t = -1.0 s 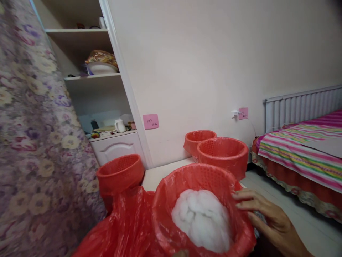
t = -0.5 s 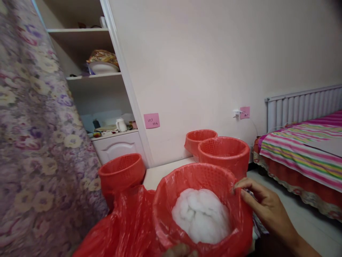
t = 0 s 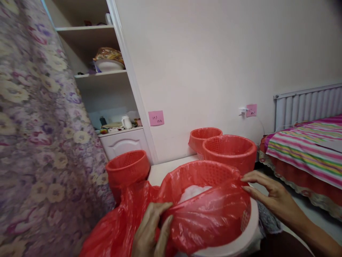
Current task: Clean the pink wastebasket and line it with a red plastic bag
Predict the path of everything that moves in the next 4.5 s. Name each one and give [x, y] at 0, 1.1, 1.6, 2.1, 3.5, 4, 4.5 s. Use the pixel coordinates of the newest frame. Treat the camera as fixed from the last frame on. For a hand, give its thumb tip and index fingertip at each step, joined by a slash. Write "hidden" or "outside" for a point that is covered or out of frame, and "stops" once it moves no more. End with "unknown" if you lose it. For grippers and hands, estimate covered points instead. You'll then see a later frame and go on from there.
red plastic bag with white stuffing: [202, 207] [203, 207] [203, 203] [198, 195] [191, 184] [194, 185] [198, 187]
left hand: [169, 220]/[171, 206] [155, 194]/[159, 185] [165, 179]/[163, 169] [166, 186]/[165, 175] [145, 184]/[147, 165] [151, 168]/[149, 162] [146, 173]/[152, 154]
right hand: [246, 189]/[243, 184] [241, 174]/[239, 173] [227, 159]/[225, 159] [215, 148]/[214, 148] [230, 161]/[231, 136] [234, 148]/[230, 145] [246, 142]/[243, 134]

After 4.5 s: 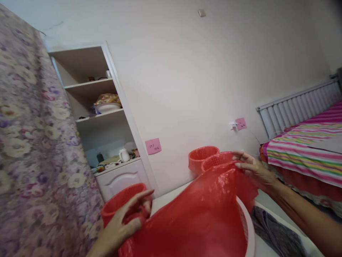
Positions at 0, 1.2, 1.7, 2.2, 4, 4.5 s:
red plastic bag with white stuffing: [199, 221] [213, 222] [215, 219] [210, 211] [207, 223] [207, 229]
right hand: [236, 163]/[233, 155] [224, 193]/[218, 182] [221, 173]/[220, 175] [226, 157]/[223, 158] unknown

